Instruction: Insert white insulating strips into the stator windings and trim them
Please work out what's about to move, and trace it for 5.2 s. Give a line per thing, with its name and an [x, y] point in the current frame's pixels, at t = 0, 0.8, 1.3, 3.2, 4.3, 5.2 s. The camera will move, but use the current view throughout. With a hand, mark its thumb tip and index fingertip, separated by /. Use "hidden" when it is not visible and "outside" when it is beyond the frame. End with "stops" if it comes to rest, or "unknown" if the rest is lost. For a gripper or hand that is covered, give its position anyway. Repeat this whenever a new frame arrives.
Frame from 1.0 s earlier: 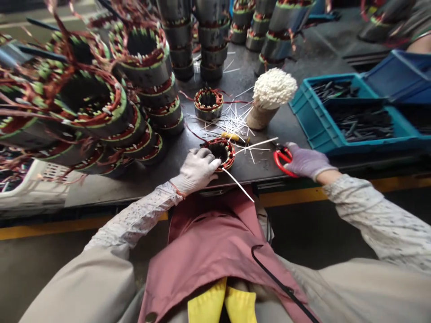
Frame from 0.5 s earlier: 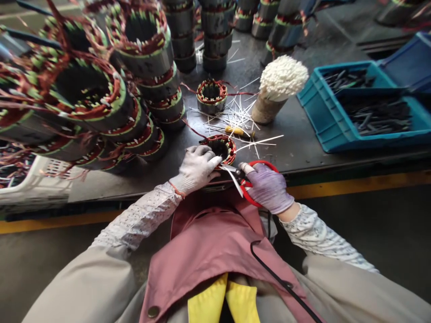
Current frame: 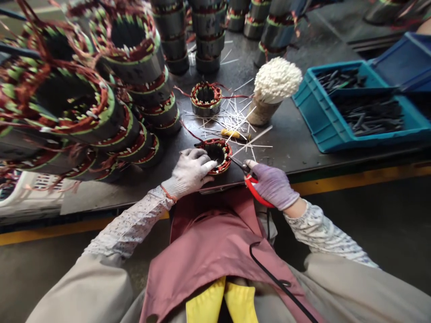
red-handled scissors: [252, 182] [243, 156] [292, 150] [299, 146] stops
copper-wound stator: [215, 157] [195, 145] [187, 127] [185, 131] stops
copper-wound stator: [206, 99] [206, 99] [206, 99] [225, 155] [228, 150] [229, 149]
white insulating strip: hidden hidden hidden [234, 164] [244, 185] [236, 168]
left hand: [212, 176]/[216, 164] [187, 161]/[193, 151] [180, 141]/[188, 130] [222, 177]/[228, 165] [222, 166]/[231, 147] [227, 157]/[230, 139]
right hand: [248, 177]/[245, 163] [242, 154]/[240, 144] [289, 148]/[295, 139] [263, 186]/[244, 183] [258, 212]/[256, 207] [236, 172]/[234, 169]

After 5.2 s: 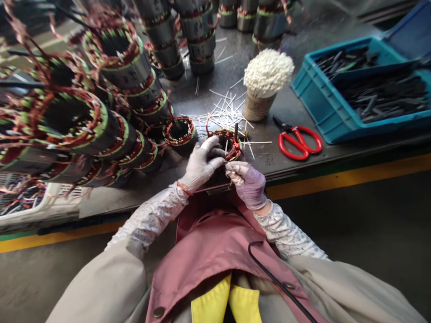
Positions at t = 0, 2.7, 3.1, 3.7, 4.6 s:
white insulating strip: [228, 167] [266, 168] [278, 148] stops
white insulating strip: hidden [272, 47] [254, 112] [237, 175] [234, 162]
left hand: [220, 157]/[221, 138] [215, 169]/[226, 161] [220, 162]/[233, 157] [228, 161]/[235, 147] [231, 158]/[235, 159]
right hand: [228, 171]/[226, 169] [281, 18]/[273, 32] unknown

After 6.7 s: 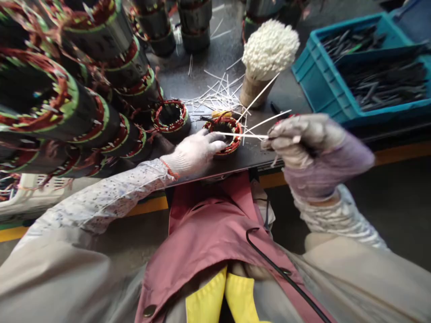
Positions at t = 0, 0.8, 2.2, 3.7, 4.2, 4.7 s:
white insulating strip: [257, 98] [256, 94] [254, 91] [249, 89] [258, 92] [261, 98]
white insulating strip: [267, 121] [271, 117] [273, 113] [269, 114] [267, 118] [261, 123]
white insulating strip: [244, 135] [244, 167] [237, 168] [230, 152] [233, 162] [230, 170]
left hand: [214, 153]/[227, 149] [227, 154]/[230, 148] [227, 153]/[233, 140] [224, 146]/[230, 139] [224, 148]/[231, 137] [220, 155]/[222, 141]
right hand: [269, 136]/[274, 133] [262, 188]/[261, 183] [249, 197]/[243, 194] [224, 152]/[228, 157] [234, 172]/[237, 176] [263, 97]/[258, 107]

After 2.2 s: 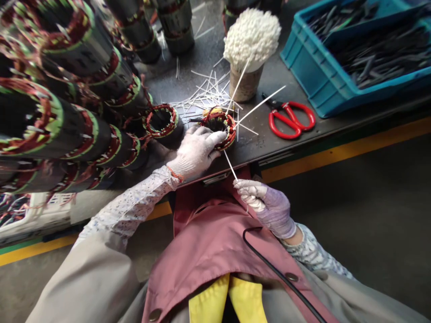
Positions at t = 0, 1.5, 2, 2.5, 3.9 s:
red-handled scissors: [288, 117] [288, 117] [288, 117] [288, 117] [264, 160]
copper-wound stator: [219, 129] [212, 129] [212, 131] [212, 135] [213, 136]
white insulating strip: [238, 85] [232, 84] [241, 86] [244, 91] [233, 99]
white insulating strip: [261, 104] [255, 106] [254, 111] [248, 117] [242, 90]
white insulating strip: [230, 165] [223, 150] [224, 160] [223, 168] hidden
left hand: [219, 152]/[225, 137] [215, 144]/[221, 137] [215, 146]/[221, 135] [212, 154]/[213, 140] [209, 155]/[213, 148]
right hand: [245, 194]/[238, 191] [217, 151]/[222, 155] [225, 170]/[231, 174] [246, 89]/[243, 101] [256, 152]/[254, 137]

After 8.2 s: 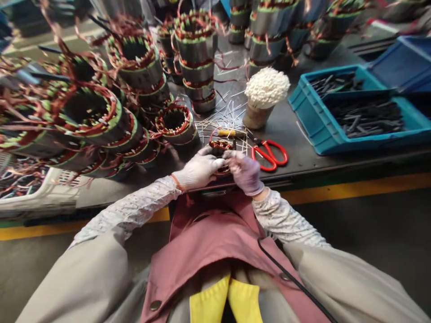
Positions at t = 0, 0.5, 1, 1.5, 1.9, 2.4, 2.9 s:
white insulating strip: hidden hidden hidden [236, 160] [229, 182] [233, 179] [227, 171]
left hand: [215, 178]/[224, 167] [212, 169]/[214, 168] [204, 168]/[215, 154] [221, 169]/[224, 163] [221, 169]/[226, 152] [222, 168]/[227, 151] [225, 160]/[228, 158]
right hand: [230, 154]/[229, 151] [276, 110]/[277, 106] [271, 69]/[272, 77] [249, 189]/[245, 188] [241, 210]/[234, 205] [245, 202]/[239, 198] [230, 172]/[229, 172]

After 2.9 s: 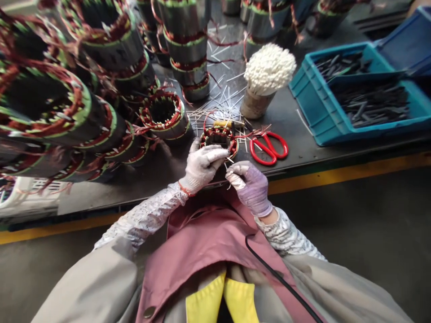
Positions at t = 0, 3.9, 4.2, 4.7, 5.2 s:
white insulating strip: [227, 170] [255, 144] [265, 141] [264, 141] [266, 143]
white insulating strip: hidden [247, 136] [242, 185] [228, 178] [226, 173]
left hand: [223, 158]/[227, 155] [216, 166]/[226, 159] [218, 166]/[230, 156] [220, 165]/[227, 151] [223, 162]/[226, 162]
right hand: [230, 171]/[229, 172] [276, 166]/[261, 158] [250, 220]/[245, 216] [235, 202]/[228, 196] [224, 178]/[223, 181]

